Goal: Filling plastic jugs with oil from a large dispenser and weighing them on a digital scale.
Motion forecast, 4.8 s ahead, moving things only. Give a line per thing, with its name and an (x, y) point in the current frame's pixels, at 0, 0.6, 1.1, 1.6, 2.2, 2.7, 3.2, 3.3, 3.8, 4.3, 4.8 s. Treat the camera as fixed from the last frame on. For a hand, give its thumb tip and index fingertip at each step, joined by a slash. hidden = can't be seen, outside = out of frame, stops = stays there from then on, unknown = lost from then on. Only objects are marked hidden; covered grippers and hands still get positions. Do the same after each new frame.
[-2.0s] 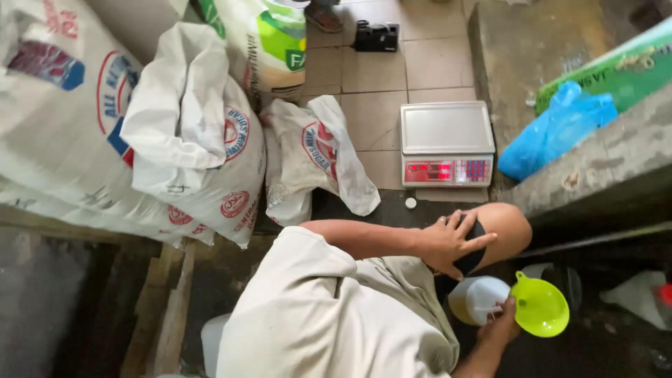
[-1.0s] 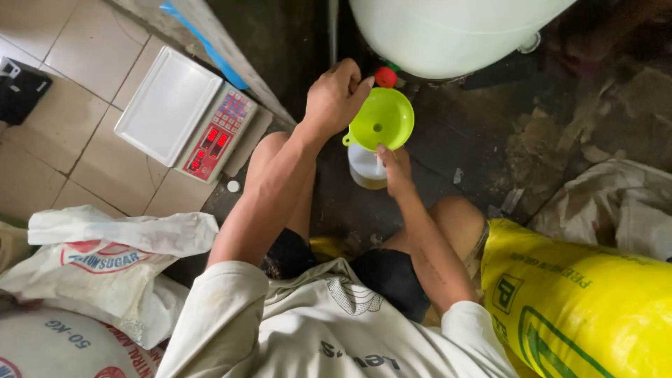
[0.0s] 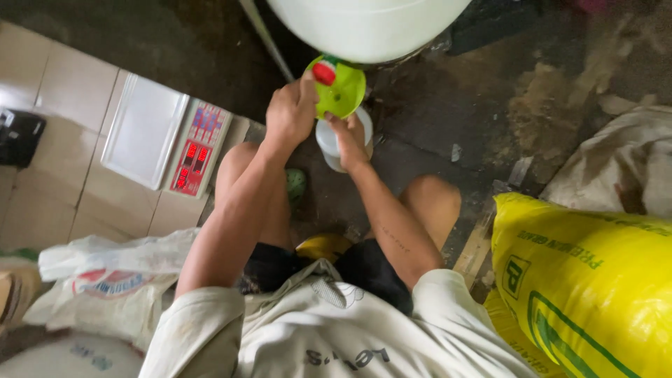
plastic jug with oil: (338, 142) (335, 137) (336, 136) (340, 144) (341, 134) (339, 143) (339, 143) (337, 145) (331, 146) (336, 138) (354, 135)
left hand: (308, 73)/(315, 106) (321, 69)/(316, 91) (330, 74)/(315, 83) (329, 89)/(308, 73) (323, 64)/(317, 92) (309, 63)/(322, 89) (327, 75)/(317, 91) (326, 81)/(307, 91) (315, 75)/(309, 97) (326, 80)/(308, 89) (301, 70)/(323, 105)

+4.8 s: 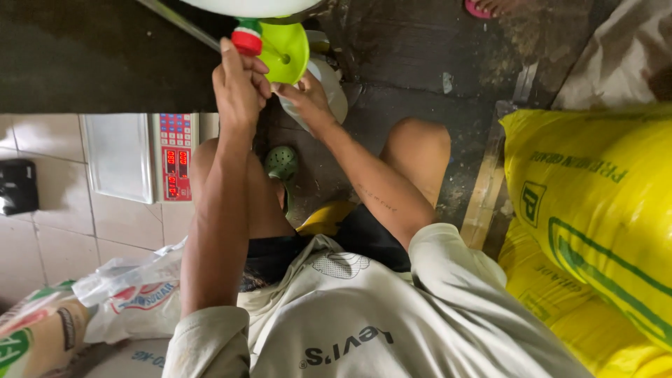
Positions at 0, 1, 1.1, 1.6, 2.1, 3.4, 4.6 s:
lime green funnel: (281, 53) (282, 52) (281, 50) (282, 49) (284, 62) (271, 157) (319, 38)
plastic jug with oil: (320, 97) (337, 91) (340, 89) (340, 90) (333, 97) (328, 185) (341, 109)
left hand: (223, 42)/(267, 75) (249, 45)/(232, 49) (244, 38)/(238, 57) (239, 35)/(243, 59) (244, 55)/(242, 60) (246, 180)/(243, 193) (299, 53)/(302, 56)
right hand: (275, 83)/(280, 64) (276, 86)/(284, 75) (278, 84)/(287, 74) (276, 84)/(285, 74) (274, 95)/(281, 73) (349, 155)/(333, 167) (386, 97)/(361, 109)

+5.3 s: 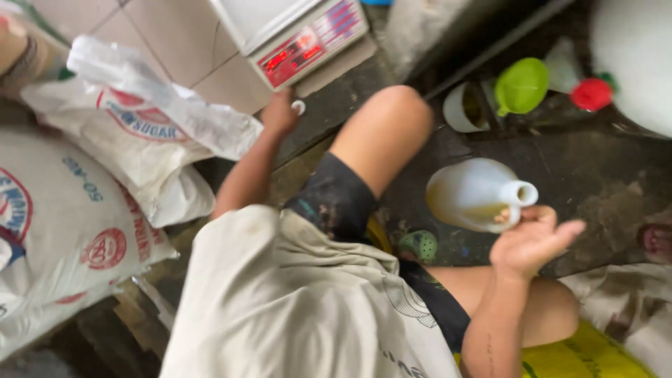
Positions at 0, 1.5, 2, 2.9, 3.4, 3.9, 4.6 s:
plastic jug with oil: (475, 194) (476, 220) (478, 218) (455, 231) (434, 204) (379, 195) (273, 0)
small white jug cap: (298, 107) (485, 193) (483, 188) hidden hidden (377, 167) outside
left hand: (298, 106)/(291, 97) (468, 201)/(493, 185) (465, 197)/(491, 179) (460, 203)/(457, 184) (444, 198)/(457, 180) (396, 187)/(374, 165) (268, 106)/(249, 87)
right hand: (579, 228)/(528, 219) (538, 208)/(488, 208) (539, 205)/(491, 206) (514, 197)/(484, 209) (488, 146)/(450, 173) (413, 108)/(399, 143) outside

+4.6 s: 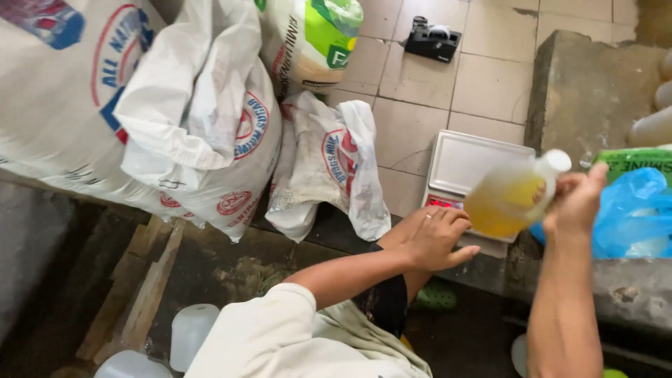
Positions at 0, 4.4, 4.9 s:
left hand: (476, 250)/(469, 228) (532, 343)/(543, 324) outside

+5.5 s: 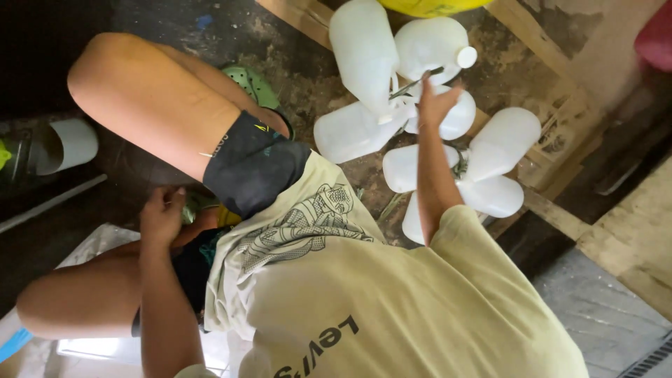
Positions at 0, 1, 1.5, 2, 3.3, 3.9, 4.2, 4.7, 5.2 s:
empty translucent plastic jug: (364, 53) (357, 57) (374, 66) outside outside outside outside outside outside
small white jug cap: (385, 119) hidden hidden outside hidden hidden hidden hidden hidden
tied bunch of empty jugs: (407, 97) (406, 109) (338, 145) hidden hidden hidden hidden hidden hidden
left hand: (180, 191)/(177, 191) (192, 210)/(180, 203) (179, 211)/(170, 203) outside (139, 292)/(126, 310) (114, 240)/(102, 241) (91, 247)/(84, 249) (83, 267)/(82, 270) outside
right hand: (427, 75)/(456, 79) (385, 92)/(404, 81) (519, 16)/(526, 70) outside (80, 238)/(69, 221) (83, 234)/(75, 217) (71, 244)/(71, 221) (66, 245)/(65, 222) (44, 268)/(47, 260)

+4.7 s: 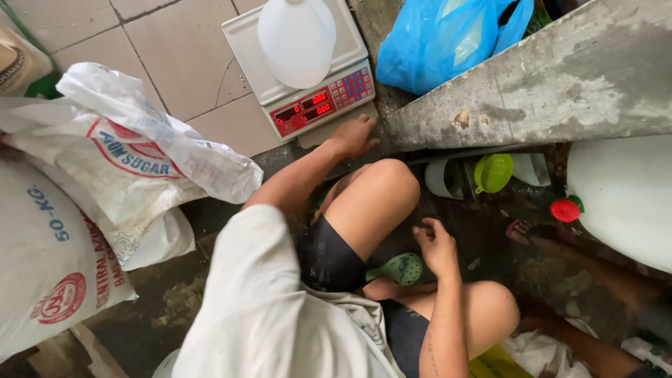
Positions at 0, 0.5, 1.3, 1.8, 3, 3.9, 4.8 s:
lime green funnel: (492, 172) (492, 172) (492, 172) (492, 172) (492, 172) (492, 172) (474, 182)
empty translucent plastic jug: (297, 40) (308, 57) (436, 348) (435, 291) (457, 281) (503, 290) (518, 287)
small white jug cap: hidden hidden (444, 271) (423, 246) hidden (366, 259) (366, 259)
left hand: (378, 142)/(374, 127) (300, 27)/(305, 21) (439, 350)/(469, 320) (410, 286)/(439, 261) (336, 206)/(337, 208) (462, 211)/(458, 214) (441, 181)/(437, 182)
right hand: (417, 228)/(423, 222) (422, 222)/(421, 215) (458, 303)/(471, 289) (435, 264)/(451, 264) (502, 295)/(506, 297) (512, 301)/(514, 303) (525, 283)/(522, 291)

